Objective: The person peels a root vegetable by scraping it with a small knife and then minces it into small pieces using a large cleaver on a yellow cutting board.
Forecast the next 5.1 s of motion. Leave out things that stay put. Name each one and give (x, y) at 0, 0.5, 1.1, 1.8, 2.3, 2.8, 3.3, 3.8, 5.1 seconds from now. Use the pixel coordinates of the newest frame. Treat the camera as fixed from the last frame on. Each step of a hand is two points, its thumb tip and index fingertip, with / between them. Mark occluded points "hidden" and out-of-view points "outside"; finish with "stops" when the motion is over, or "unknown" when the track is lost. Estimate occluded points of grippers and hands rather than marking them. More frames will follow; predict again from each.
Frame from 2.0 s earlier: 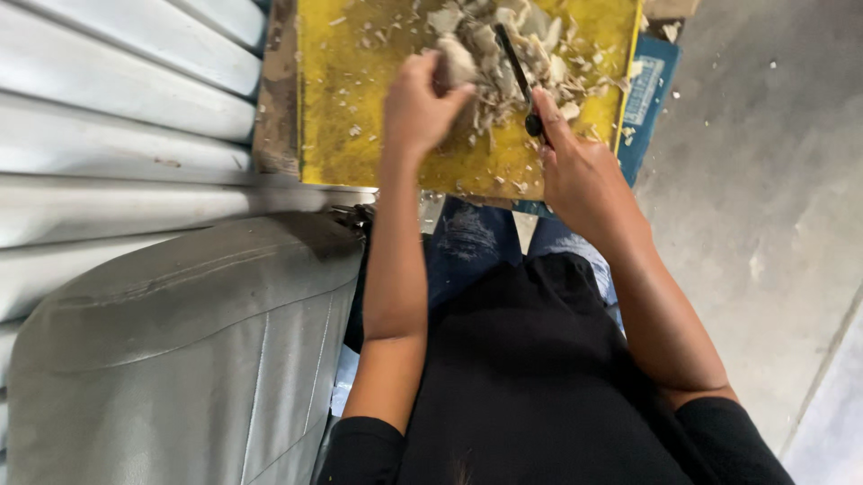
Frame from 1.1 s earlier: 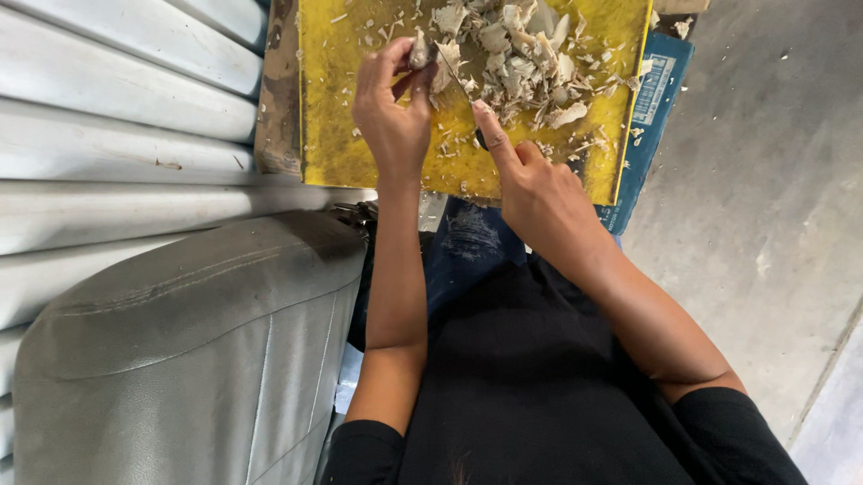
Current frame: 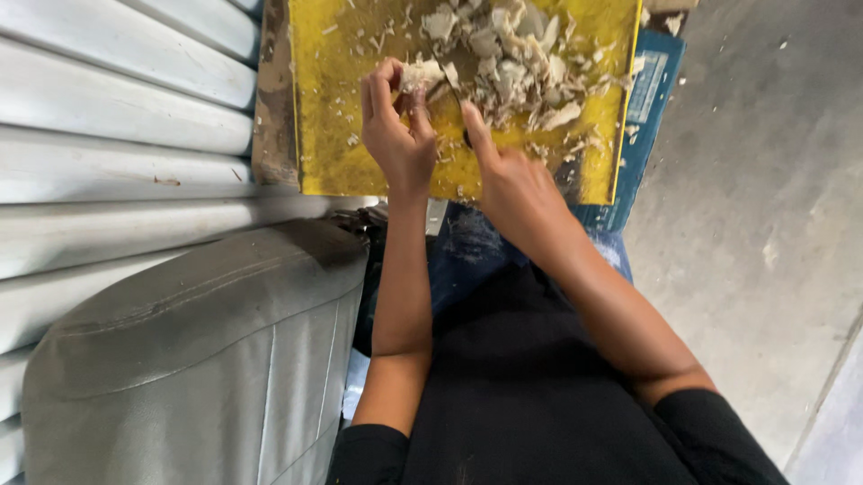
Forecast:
pale root piece: (419, 75) (398, 102) (411, 98) (406, 100) (417, 120) (420, 107) (426, 106) (431, 105) hidden
red utility knife: (464, 110) (457, 126) (433, 99) (459, 122) (452, 130) (443, 133) (440, 127) (448, 112) (600, 109)
left hand: (415, 88)/(404, 72) (393, 116)/(374, 95) (400, 117)/(385, 88) (406, 113)/(388, 96) (421, 144)/(401, 118) (425, 132)/(409, 124) (425, 135)/(413, 129) (431, 134)/(421, 130) outside
right hand: (498, 176)/(471, 99) (498, 172)/(458, 116) (487, 156)/(443, 94) (484, 179)/(464, 111) (502, 191)/(465, 131) (474, 179)/(436, 133) (470, 157)/(428, 117) (471, 152)/(440, 98) (596, 128)/(607, 93)

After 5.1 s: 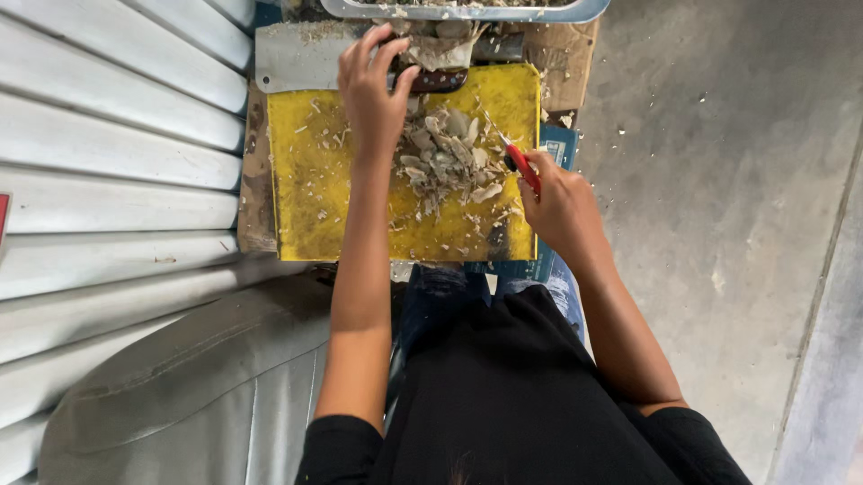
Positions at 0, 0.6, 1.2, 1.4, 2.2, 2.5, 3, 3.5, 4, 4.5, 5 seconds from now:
red utility knife: (522, 164) (553, 81) (553, 99) stops
large cleaver: (317, 57) (317, 57) (327, 74) (331, 79) (518, 145) (515, 148) (444, 150) (464, 148) (411, 141) (394, 131) (392, 145)
pile of root shavings: (448, 156) (448, 156) (448, 156) (448, 156) (455, 144) (445, 147) (403, 157) (383, 168) stops
left hand: (412, 66)/(401, 41) (466, 131)/(466, 108) (364, 177)/(366, 153) (361, 178)/(361, 155) (428, 95)/(424, 72) (406, 128)/(432, 109) (378, 102)/(370, 65) (347, 142)/(358, 106) (370, 151)/(364, 112) (363, 155)/(352, 115) (355, 168)/(344, 124)
right hand: (523, 179)/(527, 150) (548, 104)/(566, 64) (401, 67)/(402, 60) (407, 80)/(413, 72) (566, 213)/(572, 200) (553, 220)/(557, 202) (493, 201)/(504, 182) (514, 200)/(518, 139) (475, 199)/(464, 140) (455, 195)/(440, 142) (458, 200)/(442, 145)

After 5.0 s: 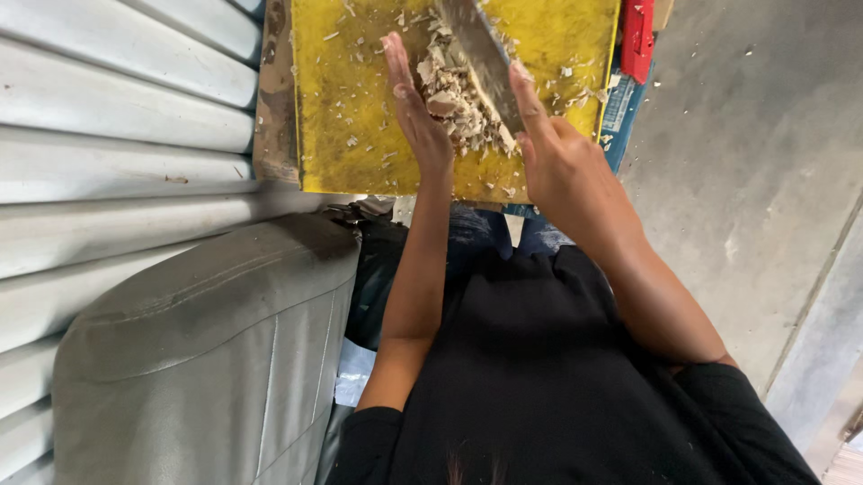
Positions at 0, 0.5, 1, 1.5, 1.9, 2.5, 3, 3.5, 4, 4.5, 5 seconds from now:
large cleaver: (483, 57) (474, 53) (481, 57) (472, 44) (491, 58) (479, 55) (447, 53) (411, 70) (452, 63) (469, 65) (620, 96)
pile of root shavings: (461, 89) (461, 89) (461, 89) (461, 89) (461, 89) (461, 89) (461, 89) (461, 89) (461, 89) (461, 89) (479, 75)
left hand: (401, 94)/(389, 40) (400, 97)/(386, 43) (389, 93)/(376, 33) (400, 98)/(379, 46) (412, 86)/(396, 42) (387, 99)/(375, 48) (395, 106)/(385, 53) (364, 127)/(341, 74) (377, 85)/(324, 67) (412, 139)/(360, 76) (523, 144)/(429, 75)
right hand: (522, 143)/(524, 71) (513, 146)/(512, 78) (520, 134)/(521, 66) (511, 121)/(506, 53) (536, 143)/(533, 74) (523, 147)/(520, 79) (501, 160)/(493, 92) (477, 170)/(453, 107) (505, 154)/(497, 85) (513, 151)/(507, 84) (636, 181)/(658, 131)

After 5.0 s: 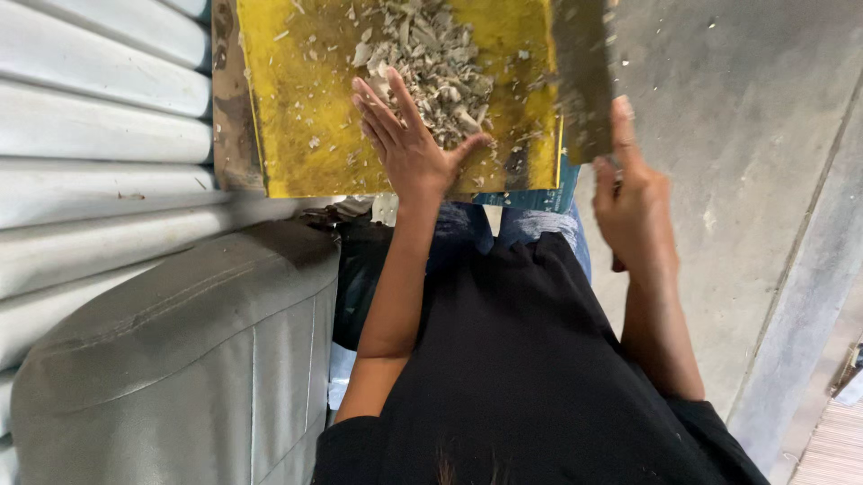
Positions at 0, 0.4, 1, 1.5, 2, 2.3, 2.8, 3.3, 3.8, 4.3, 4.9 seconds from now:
large cleaver: (584, 81) (522, 71) (508, 58) (432, 44) (434, 48) (428, 47) (406, 49) (447, 46) (408, 50) (411, 39) (416, 38)
pile of root shavings: (431, 73) (450, 71) (434, 83) (433, 74) stops
left hand: (492, 137)/(387, 74) (437, 4)/outside (386, 72)/(391, 22) (381, 92)/(371, 39) (369, 90)/(355, 38) (374, 93)/(354, 42) (366, 98)/(348, 48) (364, 85)/(352, 29) (359, 109)/(346, 54) (358, 113)/(338, 60) (357, 113)/(328, 56)
right hand: (607, 167)/(626, 114) (550, 156)/(566, 96) (540, 134)/(547, 68) (490, 142)/(482, 77) (481, 144)/(475, 73) (476, 145)/(472, 78) (472, 147)/(459, 81) (498, 139)/(492, 66) (473, 155)/(456, 88) (469, 145)/(456, 78) (479, 149)/(461, 79)

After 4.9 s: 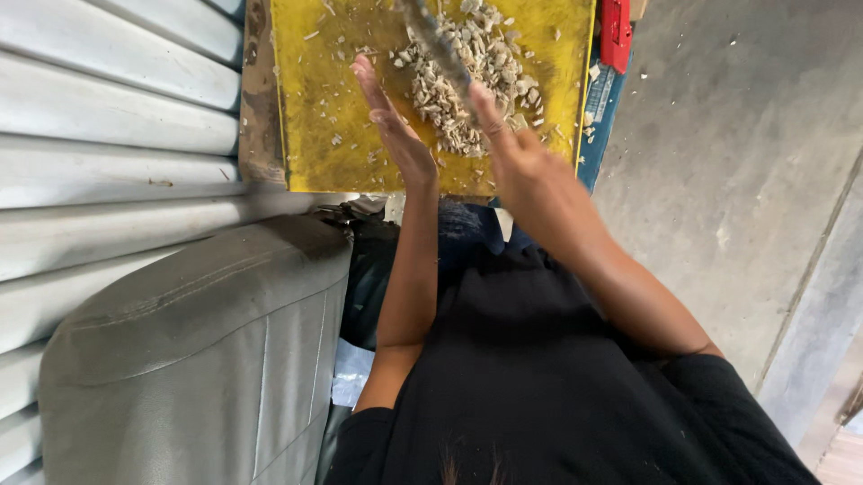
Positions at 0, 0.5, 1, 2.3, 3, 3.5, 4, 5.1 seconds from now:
large cleaver: (440, 48) (447, 58) (507, 39) (453, 46) (427, 48) (408, 56) (599, 78) (443, 66)
pile of root shavings: (469, 78) (469, 78) (460, 65) (467, 71) (467, 71) (467, 71) (473, 65) (433, 76)
left hand: (379, 119)/(353, 65) (423, 137)/(353, 90) (478, 82)/(387, 31) (387, 79)/(364, 39) (375, 107)/(359, 58) (368, 121)/(338, 76) (474, 112)/(407, 72) (380, 122)/(351, 85)
right hand: (496, 155)/(482, 88) (504, 144)/(493, 74) (541, 117)/(535, 51) (499, 138)/(497, 69) (478, 143)/(462, 79) (481, 161)/(458, 98) (604, 162)/(634, 95) (493, 157)/(483, 90)

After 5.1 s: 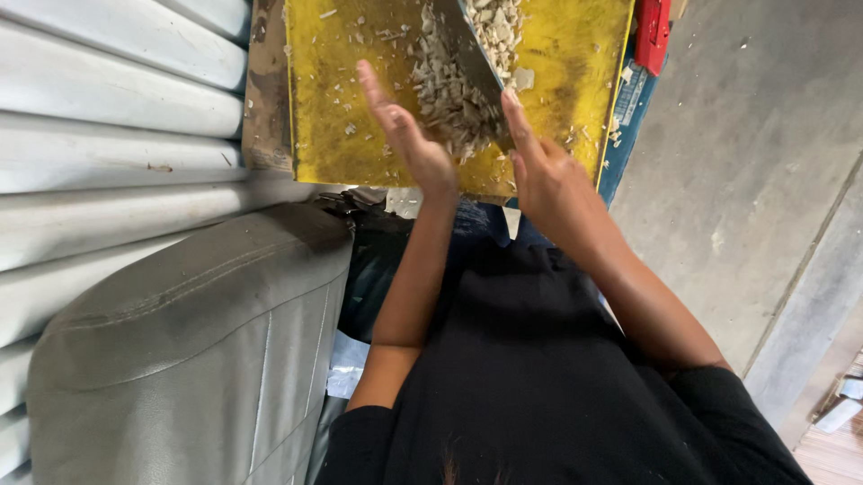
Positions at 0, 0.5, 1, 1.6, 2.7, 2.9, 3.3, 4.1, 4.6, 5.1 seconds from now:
large cleaver: (476, 59) (455, 63) (453, 58) (432, 58) (490, 44) (500, 55) (575, 54) (618, 64) (555, 66) (503, 46)
pile of root shavings: (467, 70) (467, 70) (467, 70) (467, 70) (467, 70) (467, 70) (467, 70) (476, 84) (490, 87) (477, 99)
left hand: (400, 113)/(369, 69) (396, 120)/(370, 67) (382, 112)/(354, 61) (380, 125)/(343, 82) (407, 93)/(373, 56) (406, 84)/(378, 44) (360, 35)/(305, 8) (515, 8)/(525, 27) (486, 144)/(419, 26) (433, 79)/(407, 24)
right hand: (518, 161)/(517, 91) (510, 167)/(502, 100) (506, 168)/(498, 103) (498, 168)/(484, 102) (526, 140)/(530, 63) (536, 153)/(540, 78) (606, 155)/(629, 75) (643, 155)/(671, 76) (581, 149)/(599, 70) (541, 148)/(546, 72)

